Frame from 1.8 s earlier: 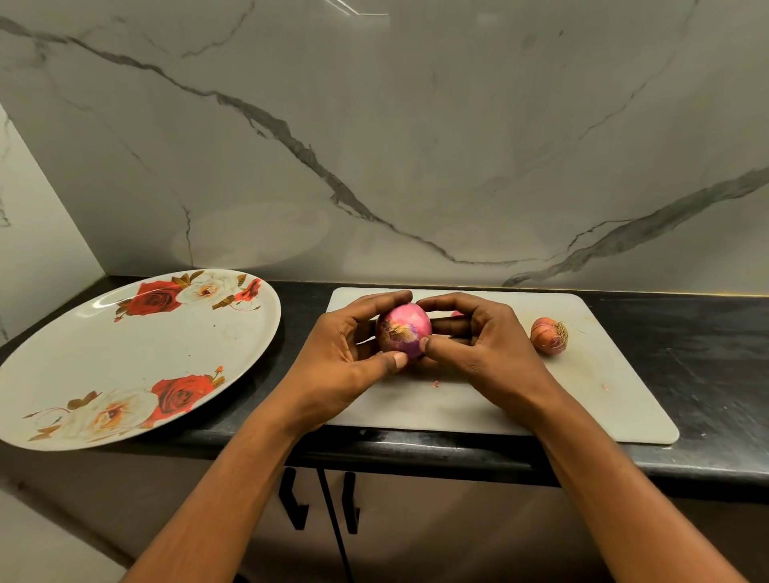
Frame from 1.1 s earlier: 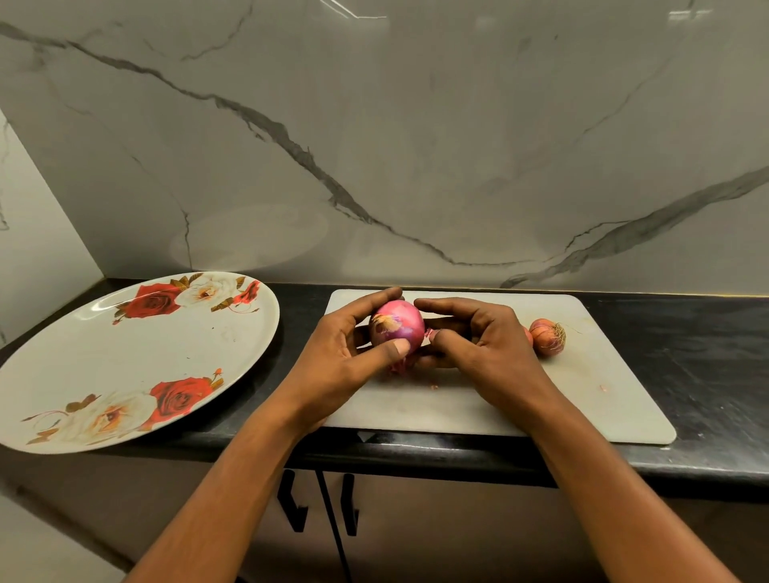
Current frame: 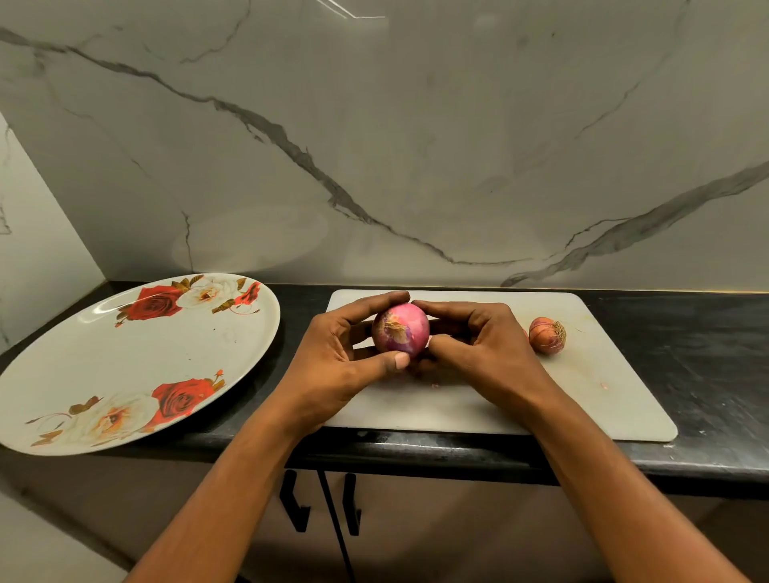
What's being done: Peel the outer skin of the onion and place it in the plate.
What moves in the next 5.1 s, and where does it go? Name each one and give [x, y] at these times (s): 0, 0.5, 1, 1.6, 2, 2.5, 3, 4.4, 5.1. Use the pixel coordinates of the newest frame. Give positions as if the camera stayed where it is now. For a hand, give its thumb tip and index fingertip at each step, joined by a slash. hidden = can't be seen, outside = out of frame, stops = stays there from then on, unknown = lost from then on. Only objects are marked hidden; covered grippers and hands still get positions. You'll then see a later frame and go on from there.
large red onion: [401, 331] [401, 333] [400, 333] [389, 321] [391, 325] [397, 329] [404, 333] [402, 333] [388, 319]
left hand: [406, 363]/[403, 298] [406, 365]/[405, 300] [406, 366]/[404, 300] [400, 350]/[389, 286] [403, 355]/[392, 294] [396, 360]/[401, 297] [407, 361]/[408, 301] [405, 360]/[402, 302] [395, 338]/[385, 289]
right hand: [431, 344]/[413, 308] [423, 347]/[410, 308] [416, 349]/[411, 307] [430, 327]/[421, 316] [435, 334]/[424, 324] [417, 340]/[412, 301] [422, 351]/[417, 312] [430, 347]/[416, 312] [438, 327]/[429, 308]

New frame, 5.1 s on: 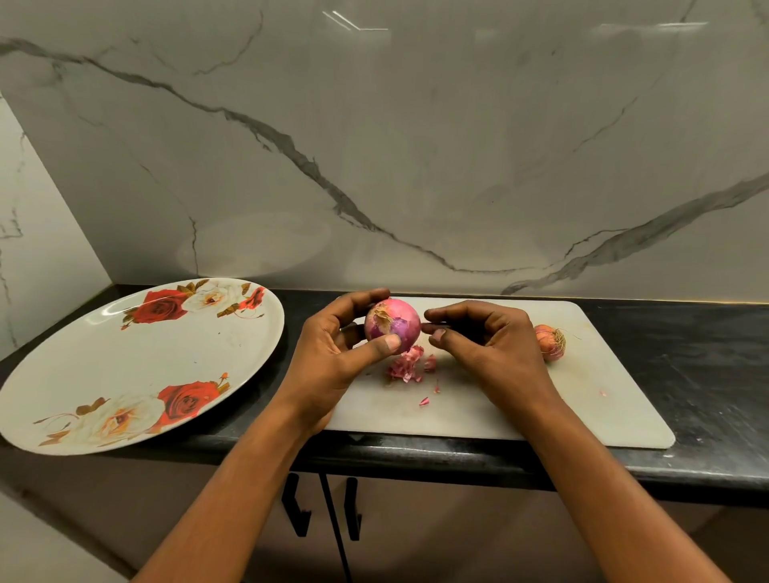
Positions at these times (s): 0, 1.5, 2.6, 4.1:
large red onion: [392, 325] [404, 337] stops
left hand: [399, 344]/[389, 295] [401, 361]/[405, 305] [399, 347]/[397, 299] [405, 354]/[403, 303]
right hand: [441, 333]/[432, 315] [437, 335]/[415, 315] [421, 338]/[414, 309] [429, 336]/[421, 310]

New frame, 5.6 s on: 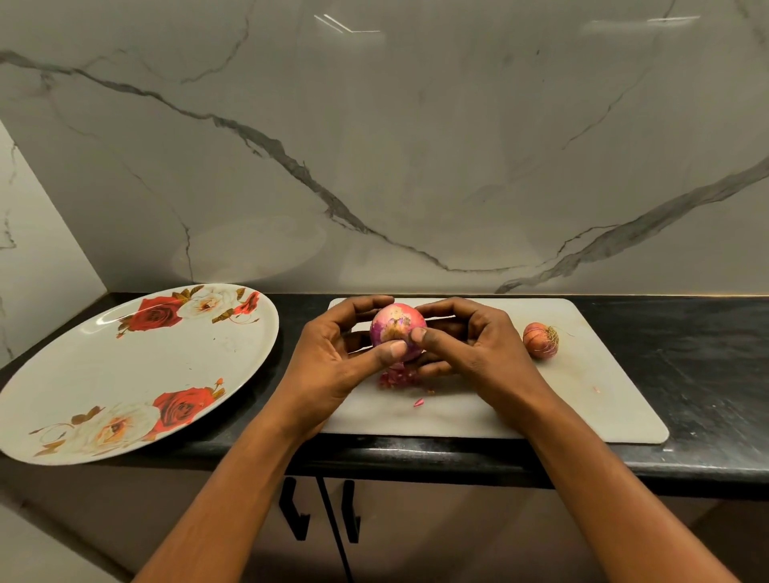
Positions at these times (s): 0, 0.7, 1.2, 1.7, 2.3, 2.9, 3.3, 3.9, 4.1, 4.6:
left hand: [401, 351]/[393, 302] [397, 345]/[393, 299] [369, 332]/[378, 298] [386, 342]/[389, 299] [390, 361]/[401, 308] [387, 349]/[396, 304] [398, 344]/[389, 294] [404, 360]/[399, 306] stops
right hand: [417, 334]/[416, 312] [434, 337]/[411, 315] [425, 336]/[419, 299] [418, 327]/[417, 299] [424, 342]/[405, 317] [440, 339]/[412, 314] [434, 325]/[421, 316] [416, 340]/[405, 307] [418, 339]/[405, 305] [423, 344]/[406, 309]

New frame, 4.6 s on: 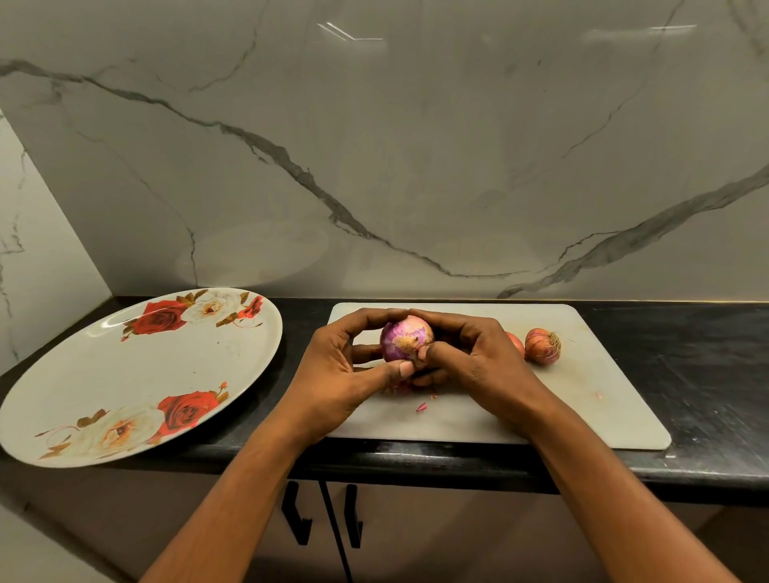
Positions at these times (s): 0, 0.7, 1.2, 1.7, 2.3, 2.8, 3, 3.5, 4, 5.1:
large red onion: [407, 341] [406, 342] [407, 343] [399, 334] [390, 337] [392, 335] [393, 333] [402, 340] [401, 339] [399, 334]
left hand: [411, 368]/[403, 314] [409, 368]/[401, 315] [410, 369]/[403, 315] [408, 356]/[392, 307] [407, 366]/[377, 318] [404, 361]/[380, 313] [400, 359]/[384, 307] [404, 366]/[401, 305] [402, 361]/[397, 304] [400, 356]/[393, 304]
right hand: [426, 348]/[409, 314] [435, 350]/[411, 316] [422, 351]/[407, 315] [432, 337]/[415, 306] [415, 349]/[415, 347] [431, 337]/[430, 336] [443, 333]/[423, 327] [423, 346]/[417, 313] [426, 342]/[417, 314] [431, 348]/[418, 314]

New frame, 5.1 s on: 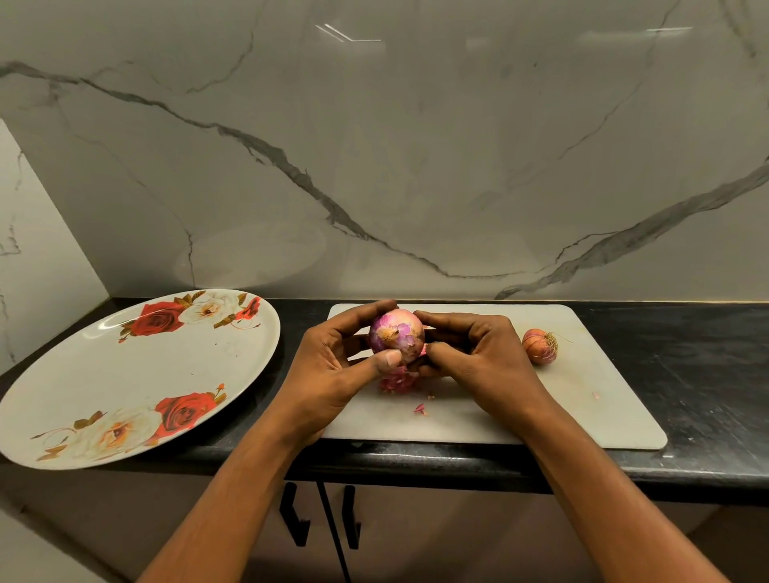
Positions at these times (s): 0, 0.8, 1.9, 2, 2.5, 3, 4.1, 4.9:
right hand: [428, 349]/[416, 316] [416, 344]/[410, 320] [424, 342]/[418, 310] [418, 346]/[412, 315] [431, 350]/[410, 319] [419, 341]/[416, 335] [434, 337]/[419, 332] [420, 343]/[408, 321]

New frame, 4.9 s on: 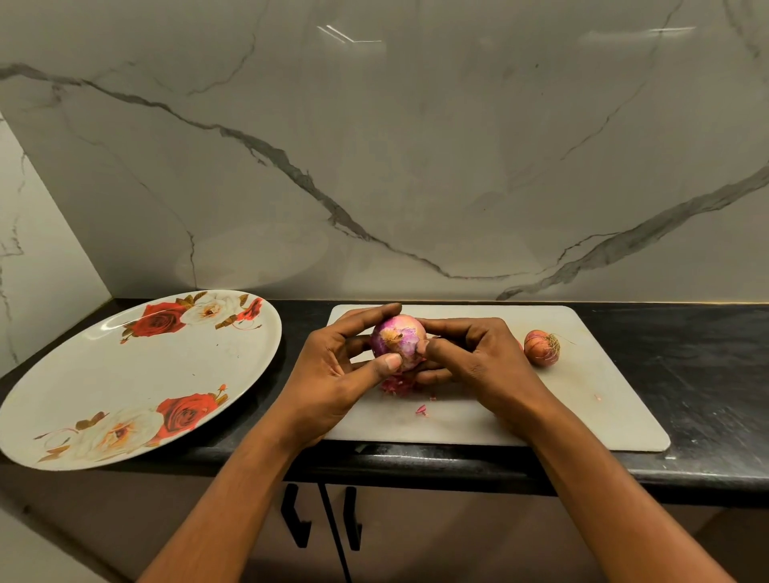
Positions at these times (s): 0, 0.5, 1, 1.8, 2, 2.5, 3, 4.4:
left hand: [397, 362]/[395, 309] [393, 356]/[390, 306] [383, 341]/[385, 303] [408, 379]/[408, 319] [405, 374]/[403, 313] [395, 358]/[379, 298] [395, 374]/[401, 315] [402, 375]/[408, 322]
right hand: [421, 344]/[409, 322] [435, 344]/[413, 325] [425, 344]/[419, 330] [422, 354]/[412, 328] [420, 355]/[409, 327] [426, 346]/[422, 335] [421, 344]/[417, 316] [427, 355]/[412, 328]

